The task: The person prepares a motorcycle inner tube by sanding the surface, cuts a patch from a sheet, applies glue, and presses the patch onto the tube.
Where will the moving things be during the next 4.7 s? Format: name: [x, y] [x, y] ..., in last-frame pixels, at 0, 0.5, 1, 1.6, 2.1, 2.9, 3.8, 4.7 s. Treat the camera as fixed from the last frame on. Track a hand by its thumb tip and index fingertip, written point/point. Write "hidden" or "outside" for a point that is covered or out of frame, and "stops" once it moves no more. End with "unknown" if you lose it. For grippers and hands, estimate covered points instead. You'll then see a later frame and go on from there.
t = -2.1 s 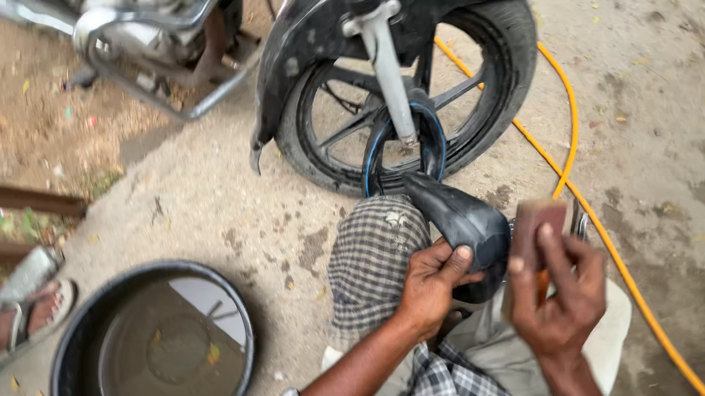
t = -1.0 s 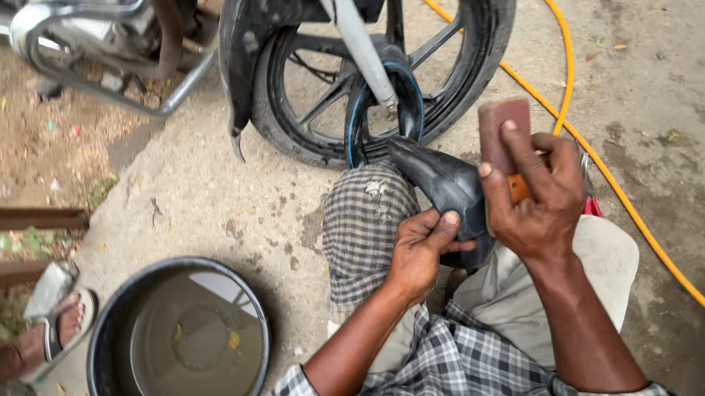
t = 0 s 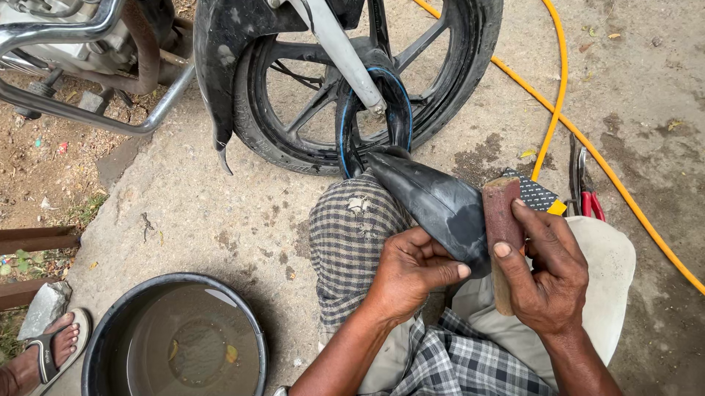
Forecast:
black inner tube with blue stripe: [424, 195] [432, 196] [435, 198] [444, 188] [432, 196] [437, 195] [434, 198] [428, 193]
wooden sandpaper block: [506, 242] [503, 188] [531, 213] [499, 281] [498, 252] [499, 273] [525, 259] [506, 283]
left hand: [462, 268]/[462, 244] [468, 266]/[476, 252] [459, 260]/[467, 240] [463, 266]/[475, 243] [459, 266]/[474, 248] [460, 271]/[473, 254] [455, 278]/[460, 251] [460, 270]/[463, 253]
right hand: [506, 248]/[523, 212] [490, 217]/[515, 177] [510, 227]/[536, 191] [489, 268]/[512, 233] [484, 256]/[502, 218] [491, 260]/[510, 222] [538, 250]/[535, 214] [486, 302]/[513, 265]

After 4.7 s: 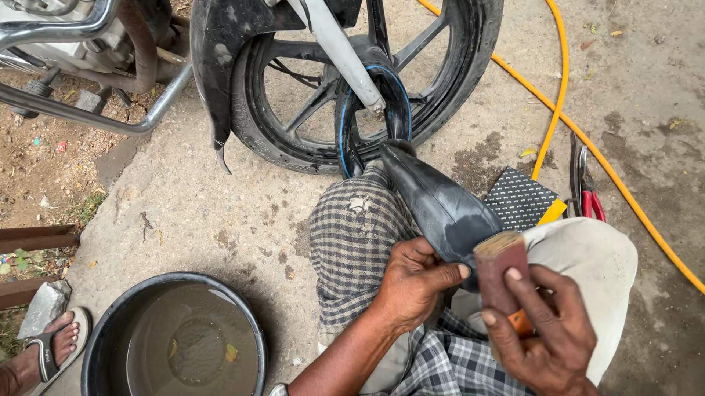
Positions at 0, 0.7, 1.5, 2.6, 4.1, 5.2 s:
black inner tube with blue stripe: [430, 196] [424, 211] [427, 205] [433, 207] [427, 214] [428, 220]
wooden sandpaper block: [507, 288] [506, 203] [496, 223] [515, 274] [508, 270] [531, 242]
left hand: [460, 274]/[464, 257] [469, 279]/[476, 256] [462, 278]/[474, 260] [462, 287]/[474, 268] [466, 281]/[466, 257] [468, 286]/[472, 265]
right hand: [486, 306]/[513, 270] [497, 235]/[517, 201] [488, 242]/[505, 205] [492, 267]/[518, 231] [515, 275]/[523, 240] [518, 253]/[544, 217]

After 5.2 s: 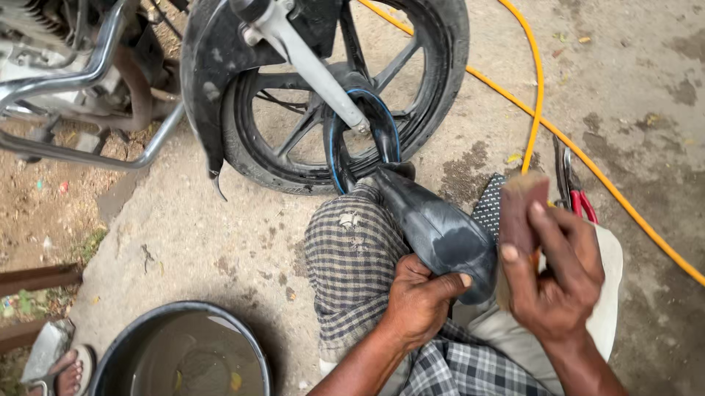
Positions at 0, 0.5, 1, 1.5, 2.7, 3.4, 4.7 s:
black inner tube with blue stripe: [421, 215] [425, 207] [432, 214] [424, 215] [432, 218] [453, 224] [451, 222]
wooden sandpaper block: [521, 233] [506, 278] [516, 261] [508, 219] [514, 237] [528, 291] [529, 282]
left hand: [461, 279]/[465, 258] [468, 277]/[477, 260] [473, 283]/[481, 271] [475, 282]/[483, 281] [475, 285]/[485, 283] [475, 299]/[492, 286] [479, 293]/[490, 281]
right hand: [509, 245]/[533, 208] [492, 270]/[517, 237] [504, 260]/[523, 225] [495, 246]/[508, 214] [505, 257]/[516, 223] [510, 281]/[534, 249] [507, 280]/[526, 248]

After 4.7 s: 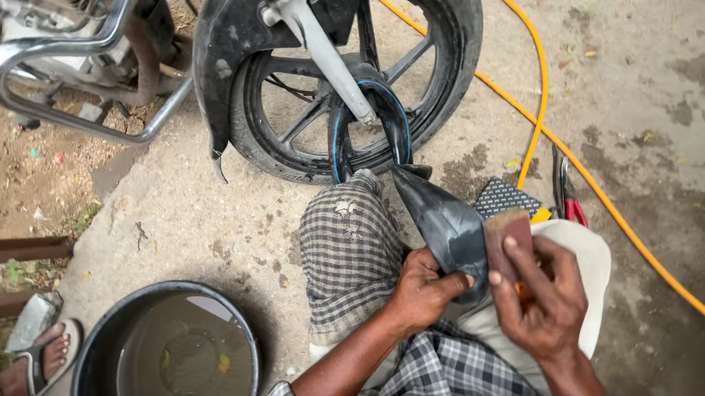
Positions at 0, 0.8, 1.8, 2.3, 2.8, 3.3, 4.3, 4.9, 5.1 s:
black inner tube with blue stripe: [435, 215] [432, 209] [417, 205] [422, 211] [421, 213] [414, 208] [474, 216] [524, 231] [515, 232]
wooden sandpaper block: [510, 262] [507, 267] [494, 205] [506, 184] [522, 213] [550, 231] [605, 274] [605, 220] [552, 220]
left hand: [468, 280]/[478, 268] [467, 272]/[474, 260] [466, 267]/[474, 256] [465, 267]/[472, 253] [458, 267]/[467, 252] [457, 270]/[461, 242] [421, 242]/[435, 233] [478, 304]/[489, 270] [498, 303]/[507, 279]
right hand: [490, 263]/[504, 230] [489, 256]/[504, 224] [492, 235]/[500, 203] [487, 213]/[503, 177] [501, 218]/[516, 182] [563, 218]/[574, 180] [653, 291]/[611, 223] [647, 226]/[596, 177] [577, 218]/[543, 189]

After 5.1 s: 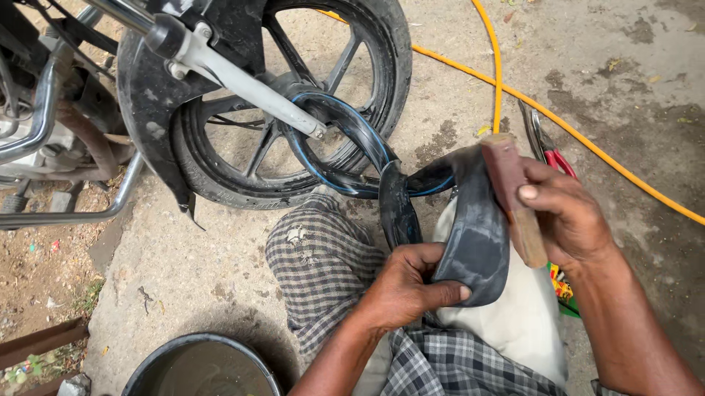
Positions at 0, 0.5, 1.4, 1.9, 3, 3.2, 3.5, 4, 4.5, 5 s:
black inner tube with blue stripe: [476, 220] [480, 201] [439, 169] [468, 198] [465, 189] [471, 200] [481, 216] [482, 214] [484, 210] [478, 213]
wooden sandpaper block: [513, 200] [539, 273] [503, 205] [549, 221] [520, 194] [522, 286] [558, 234] [543, 296] [532, 294] [533, 247]
left hand: [466, 297]/[474, 271] [491, 280]/[489, 271] [504, 266]/[496, 266] [499, 268]/[495, 260] [496, 274]/[477, 272] [496, 283]/[501, 265] [495, 285]/[498, 270] [502, 291]/[509, 279] [500, 295]/[509, 282] [497, 300]/[502, 290]
right hand: [534, 196]/[502, 169] [532, 285]/[565, 241] [508, 245]/[518, 209] [535, 246]/[547, 214] [513, 236]/[527, 204] [518, 279]/[536, 246] [534, 247]/[562, 211] [530, 283]/[558, 249] [510, 292]/[532, 258] [519, 263]/[542, 230]

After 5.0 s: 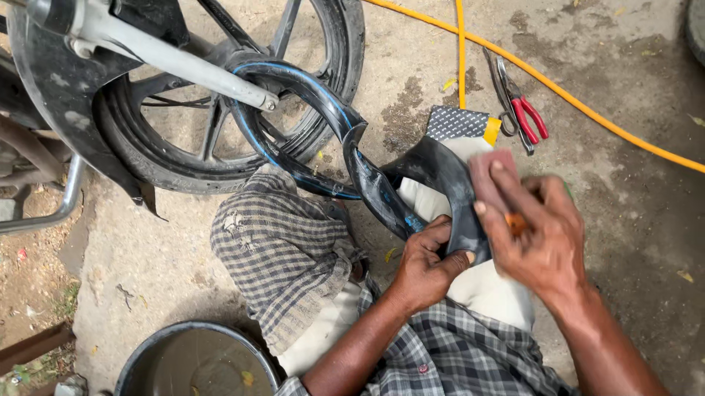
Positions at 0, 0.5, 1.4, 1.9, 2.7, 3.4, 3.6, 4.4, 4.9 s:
black inner tube with blue stripe: [443, 174] [424, 186] [416, 183] [442, 185] [449, 180] [437, 161] [441, 161] [427, 167] [427, 172]
wooden sandpaper block: [499, 200] [496, 189] [477, 173] [529, 230] [541, 187] [508, 149] [522, 224] [501, 228] [502, 217]
left hand: [473, 260]/[477, 248] [448, 280]/[451, 247] [442, 257]/[446, 224] [479, 259]/[481, 239] [477, 251]/[487, 228] [481, 236]/[491, 217] [480, 234]/[492, 211] [467, 235]/[481, 214] [467, 235]/[474, 213]
right hand: [487, 219]/[505, 181] [521, 165]/[483, 144] [479, 163]/[482, 125] [513, 253]/[534, 216] [517, 203]/[545, 164] [505, 189]/[525, 146] [508, 217]/[531, 177] [493, 213]/[511, 173] [479, 223]/[489, 183]

